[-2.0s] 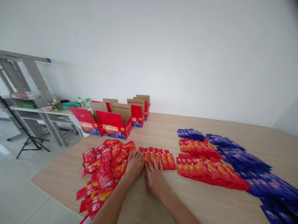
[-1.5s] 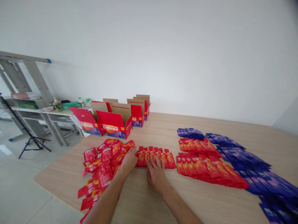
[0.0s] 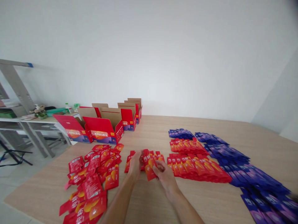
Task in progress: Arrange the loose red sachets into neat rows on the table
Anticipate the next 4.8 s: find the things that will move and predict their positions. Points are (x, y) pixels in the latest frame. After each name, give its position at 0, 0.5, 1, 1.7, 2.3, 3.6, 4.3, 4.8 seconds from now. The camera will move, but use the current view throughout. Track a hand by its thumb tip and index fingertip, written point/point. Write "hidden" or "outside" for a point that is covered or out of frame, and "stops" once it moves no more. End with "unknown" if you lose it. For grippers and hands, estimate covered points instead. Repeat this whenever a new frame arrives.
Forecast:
red sachet: (149, 167) (151, 165) (154, 162) (159, 157) (159, 158) stops
red sachet: (112, 177) (112, 177) (112, 177) (112, 177) (112, 177) (109, 170) (151, 181) (150, 181)
left hand: (142, 151)/(146, 152) (149, 151)/(148, 155) (151, 148)/(152, 153) (159, 168)/(159, 159) (158, 168)/(158, 161) (117, 168)/(115, 158) (149, 163)/(147, 168) (150, 161)/(147, 167)
right hand: (152, 165)/(153, 161) (155, 168)/(155, 164) (159, 164)/(159, 161) (165, 169)/(161, 160) (165, 169)/(161, 162) (147, 177)/(141, 170) (151, 167)/(152, 174) unknown

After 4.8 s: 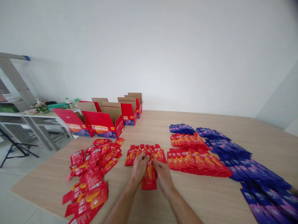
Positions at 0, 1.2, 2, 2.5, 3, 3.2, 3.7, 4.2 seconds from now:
red sachet: (149, 175) (152, 153) (151, 153) stops
red sachet: (94, 178) (94, 178) (94, 178) (94, 178) (94, 178) (98, 174) (102, 169) (104, 168)
left hand: (150, 156)/(146, 161) (151, 161)/(147, 151) (152, 165)/(152, 154) (128, 178)/(130, 160) (112, 180)/(105, 172) (111, 176)/(111, 168) (106, 174)/(110, 163) (110, 172)/(113, 163)

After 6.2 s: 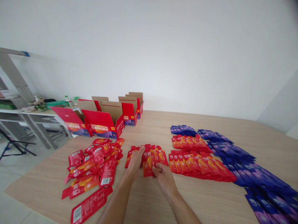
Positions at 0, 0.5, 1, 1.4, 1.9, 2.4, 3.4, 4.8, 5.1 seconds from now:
red sachet: (149, 163) (150, 164) (147, 160) (150, 154) (147, 155) (148, 155) (146, 155) hidden hidden
red sachet: (109, 172) (109, 172) (109, 172) (109, 172) (109, 172) (109, 172) (105, 170) (140, 169) (139, 168)
left hand: (146, 148)/(146, 156) (148, 154)/(145, 162) (144, 152)/(143, 157) (148, 164)/(149, 152) (145, 163)/(147, 154) (145, 166)/(147, 156) (113, 169)/(112, 160) (141, 149)/(141, 155) (138, 150)/(139, 155)
right hand: (151, 165)/(152, 171) (151, 163)/(154, 170) (149, 167)/(152, 158) (153, 163)/(154, 153) (153, 164)/(152, 157) (154, 164)/(152, 156) (142, 171)/(136, 164) (147, 165)/(145, 168) (146, 164)/(144, 167)

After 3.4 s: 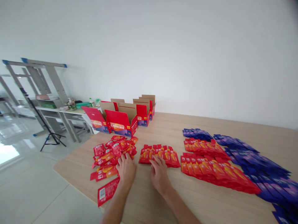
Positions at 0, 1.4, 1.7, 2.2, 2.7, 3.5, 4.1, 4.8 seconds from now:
red sachet: (124, 162) (153, 164) (153, 164) (155, 156) (154, 154) stops
red sachet: (108, 191) (108, 191) (108, 191) (108, 191) (108, 191) (108, 191) (108, 191) (114, 185)
left hand: (130, 162)/(128, 154) (154, 146)/(154, 152) (152, 147)/(153, 153) (155, 166)/(155, 154) (152, 161)/(153, 152) (153, 162)/(155, 154) (138, 175)/(141, 166) (133, 172)/(136, 165)
right hand: (155, 167)/(150, 160) (160, 162)/(158, 165) (159, 161)/(157, 164) (162, 158)/(160, 156) (162, 163)/(161, 156) (162, 162)/(161, 157) (157, 165)/(155, 160) (158, 168)/(154, 163)

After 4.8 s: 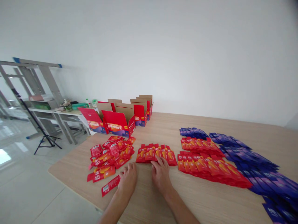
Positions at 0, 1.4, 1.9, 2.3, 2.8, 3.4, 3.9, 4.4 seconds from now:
red sachet: (112, 185) (151, 156) (149, 153) (144, 152) (144, 152) (146, 153) (143, 152) (143, 151)
left hand: (130, 172)/(134, 164) (151, 142)/(150, 143) (150, 164)/(150, 150) (142, 161)/(144, 150) (140, 159)/(143, 151) (142, 162)/(143, 151) (139, 160)/(140, 149) (118, 154)/(117, 151)
right hand: (156, 167)/(151, 162) (155, 159)/(154, 163) (155, 155)/(155, 151) (148, 159)/(148, 151) (152, 158)/(149, 155) (153, 160)/(153, 155) (148, 159)/(147, 153) (139, 159)/(137, 154)

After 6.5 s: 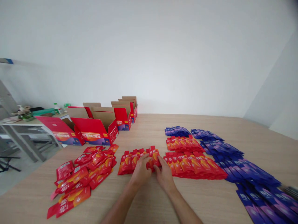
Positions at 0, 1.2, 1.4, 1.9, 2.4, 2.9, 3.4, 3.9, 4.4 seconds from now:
red sachet: hidden hidden hidden hidden hidden (105, 166) (104, 164) (103, 170) (130, 162)
left hand: (147, 168)/(152, 158) (149, 169)/(154, 162) (149, 169)/(154, 161) (149, 168)/(154, 161) (145, 169)/(150, 162) (115, 169)/(116, 162) (104, 169)/(105, 167) (103, 170)/(107, 170) (130, 167)/(132, 159)
right hand: (156, 165)/(157, 156) (156, 169)/(154, 160) (156, 169)/(154, 160) (156, 169)/(155, 160) (153, 169)/(152, 160) (129, 170)/(127, 161) (110, 172)/(106, 171) (95, 185)/(101, 167) (128, 173)/(132, 157)

